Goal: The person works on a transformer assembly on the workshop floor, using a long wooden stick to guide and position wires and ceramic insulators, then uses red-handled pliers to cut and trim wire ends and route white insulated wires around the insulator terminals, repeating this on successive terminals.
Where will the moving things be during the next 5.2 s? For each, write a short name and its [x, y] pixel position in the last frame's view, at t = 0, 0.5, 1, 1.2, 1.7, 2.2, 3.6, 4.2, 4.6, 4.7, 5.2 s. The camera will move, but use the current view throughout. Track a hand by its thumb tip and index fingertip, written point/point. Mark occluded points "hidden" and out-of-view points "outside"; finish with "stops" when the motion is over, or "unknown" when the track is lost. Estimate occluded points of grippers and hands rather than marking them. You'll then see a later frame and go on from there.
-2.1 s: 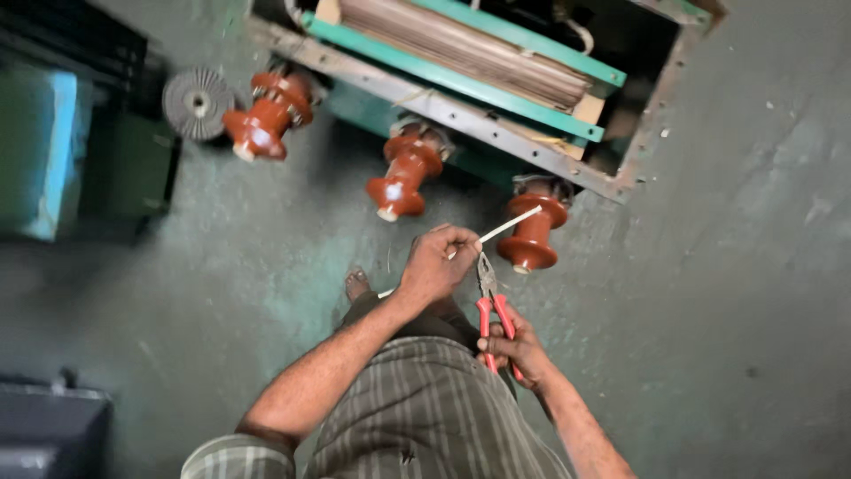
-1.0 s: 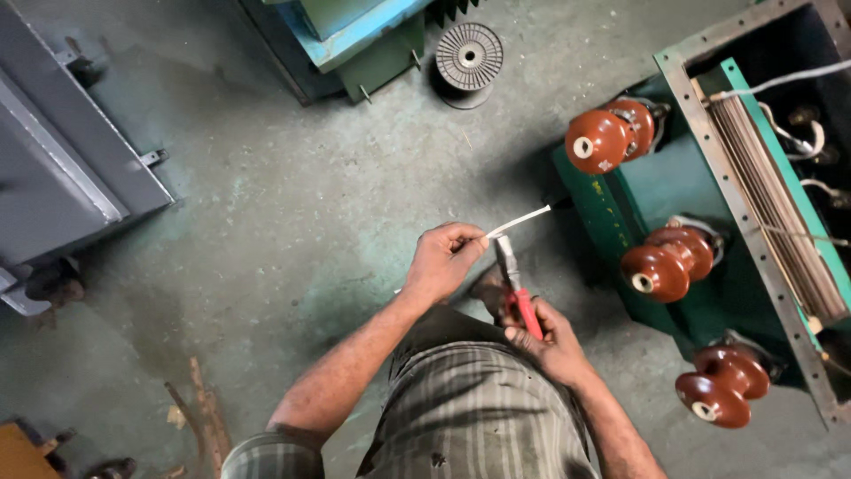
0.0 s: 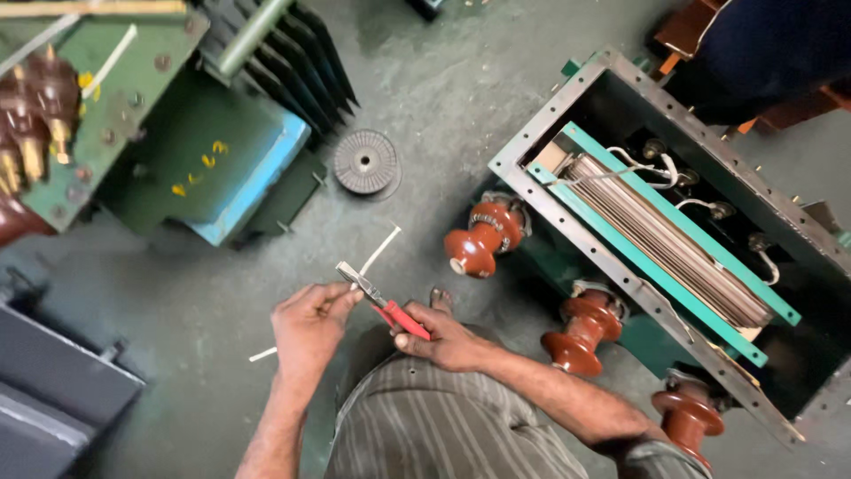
red-handled pliers: [386, 306] [393, 246] [221, 243] [178, 205] [170, 222] [374, 168] [659, 86] hidden hidden hidden hidden
white insulating sleeve: [348, 283] [350, 227] [155, 194] [168, 173] hidden hidden [333, 238] [263, 222] [328, 219] [358, 240] [509, 377]
left hand: [358, 295]/[350, 288] [365, 239]/[350, 216] [174, 197]/[165, 187] [189, 192]/[190, 187] [112, 230]/[113, 211] [159, 221]/[162, 209] [343, 263]/[349, 263] [271, 246]/[290, 244] [315, 244]/[321, 248] [340, 257]/[341, 260] [483, 375]/[484, 364]
right hand: [399, 345]/[398, 334] [384, 290]/[397, 272] [195, 247]/[171, 212] [178, 233]/[170, 210] [187, 240]/[166, 213] [391, 194]/[398, 173] outside [176, 66]/[194, 49] [334, 217]/[329, 214] [365, 234]/[361, 229] [538, 388]/[526, 378]

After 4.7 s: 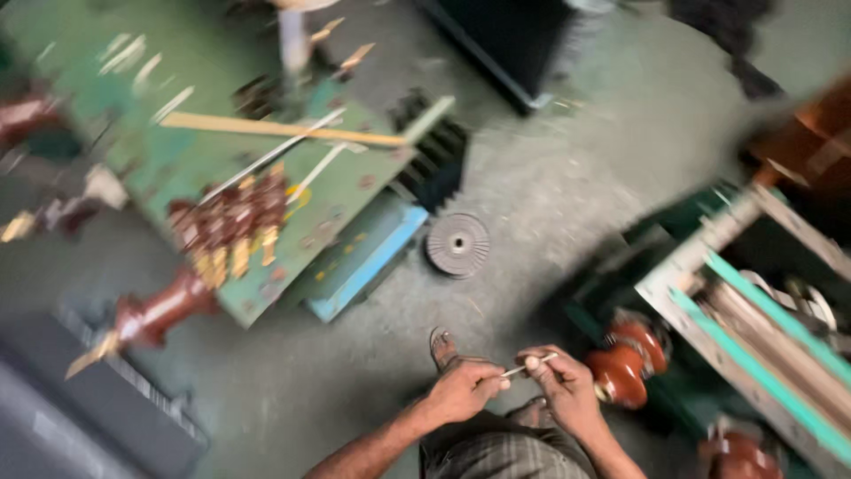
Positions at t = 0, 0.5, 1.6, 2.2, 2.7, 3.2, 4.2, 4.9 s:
white insulating sleeve: [521, 367] outside outside outside outside outside outside outside
left hand: [503, 384]/[499, 385] outside outside outside outside outside outside outside
right hand: [531, 363]/[524, 355] outside outside outside outside outside outside outside

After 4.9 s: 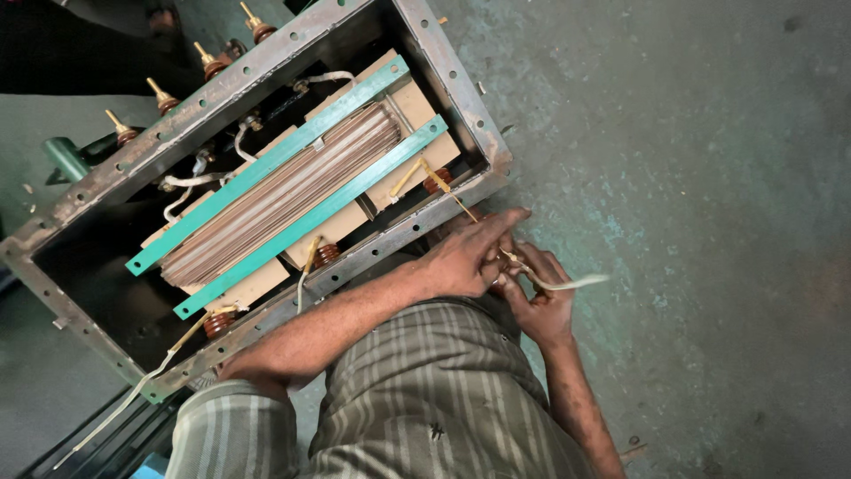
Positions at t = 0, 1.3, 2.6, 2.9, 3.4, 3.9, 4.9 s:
white insulating sleeve: [552, 285] [545, 281] [622, 298] [627, 293] [636, 305] [627, 307] [614, 312]
transformer lead wire with yellow sleeve: [468, 214] [454, 200] [467, 200] stops
left hand: [500, 265]/[526, 211] [495, 247]/[509, 233] [508, 247]/[516, 237] [505, 246]/[516, 237] [511, 259]/[514, 240] [515, 252]/[519, 239] [513, 251]/[519, 239]
right hand: [505, 277]/[522, 247] [526, 249]/[526, 243] [556, 258]/[563, 249] stops

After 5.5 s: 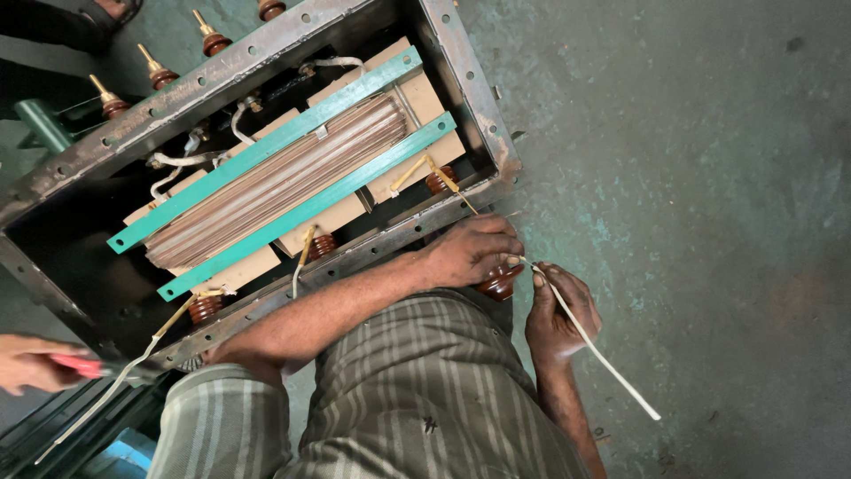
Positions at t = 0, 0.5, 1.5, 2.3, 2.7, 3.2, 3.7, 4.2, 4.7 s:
white insulating sleeve: [590, 343] [546, 283] [537, 306] [521, 281] [502, 273] [493, 271] [468, 248] [467, 237] [467, 232]
transformer lead wire with yellow sleeve: [473, 210] [473, 213] [460, 201] [454, 198] stops
left hand: [509, 262]/[519, 252] [506, 266]/[516, 256] [481, 244]/[499, 202] [470, 243]/[484, 194] [467, 235]/[477, 192] [463, 231]/[476, 190] [475, 218]/[459, 171] [457, 212]/[455, 164] [453, 206]/[457, 166]
right hand: [540, 273]/[549, 270] [517, 264]/[529, 266] [502, 265]/[507, 257] [489, 262]/[509, 247] [478, 263]/[498, 247] [475, 260]/[482, 250] [465, 253]/[475, 247] stops

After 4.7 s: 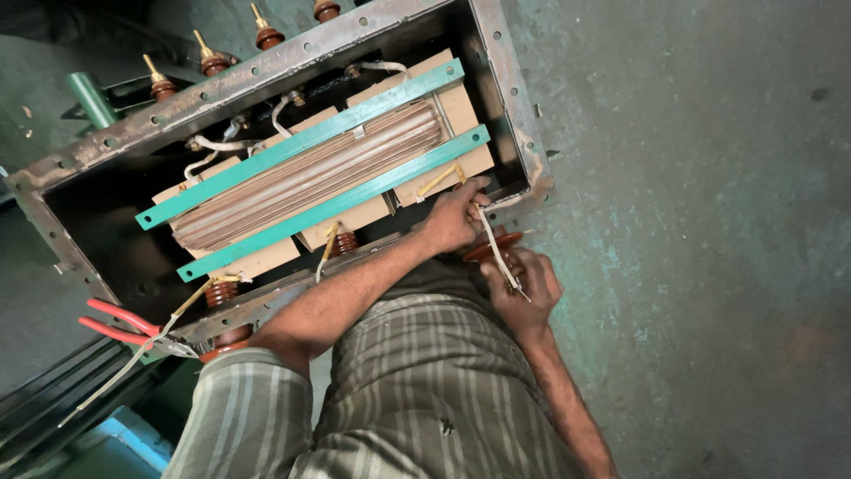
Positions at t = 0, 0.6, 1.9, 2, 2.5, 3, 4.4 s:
red-handled pliers: [136, 330] [136, 330] [136, 330] [136, 330] [136, 330] [136, 330] [435, 386]
left hand: [478, 219]/[487, 180] [480, 229]/[492, 198] [471, 215]/[479, 204] [471, 215]/[477, 204] [495, 237]/[477, 194] [235, 352]/[230, 350] [430, 422]/[405, 398]
right hand: [490, 265]/[507, 259] [494, 277]/[509, 263] [496, 274]/[502, 267] [492, 271]/[502, 261] [537, 275]/[547, 242] [498, 309]/[500, 277] [540, 420]/[564, 412]

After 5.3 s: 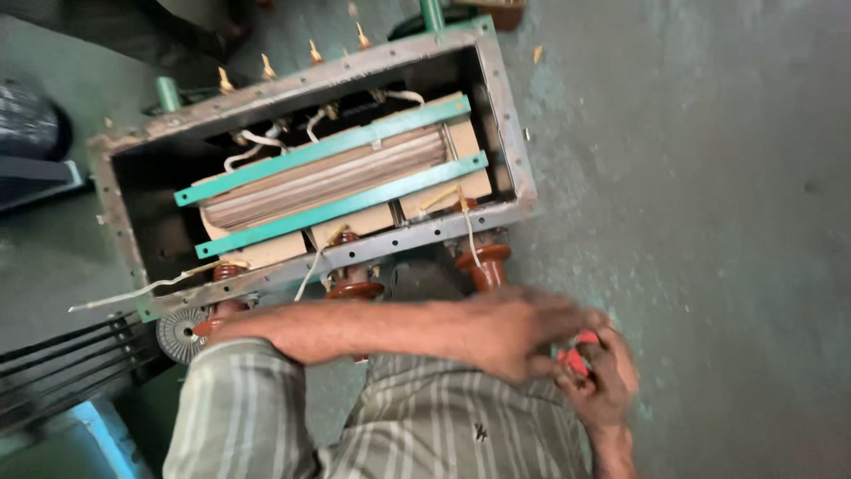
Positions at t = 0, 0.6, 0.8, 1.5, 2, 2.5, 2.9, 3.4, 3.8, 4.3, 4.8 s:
red-handled pliers: [577, 357] [579, 343] [539, 320] [534, 317] [531, 319] [525, 309] [526, 312] [526, 326] [524, 340] [521, 342] [526, 370]
white insulating sleeve: [471, 239] [474, 231] [480, 217] [476, 211] [473, 206] [470, 201] [467, 200] [462, 207] [462, 201] [465, 205] [473, 210]
left hand: [558, 372]/[600, 322] [483, 288]/[499, 275] [498, 266]/[507, 257] [507, 254]/[528, 253] [501, 280]/[518, 271] [498, 273]/[511, 262] [498, 275]/[511, 263] [498, 274]/[526, 260] [490, 275]/[514, 266] [489, 277]/[505, 268] [507, 287]/[521, 276]
right hand: [560, 355]/[585, 336] [552, 369]/[557, 348] [516, 341]/[523, 328] [512, 341]/[523, 339] [503, 342]/[530, 335] [496, 330]/[527, 334] [501, 331]/[530, 334] [504, 348]/[517, 347] [512, 393]/[523, 385] [530, 396]/[518, 381] [503, 404]/[515, 395]

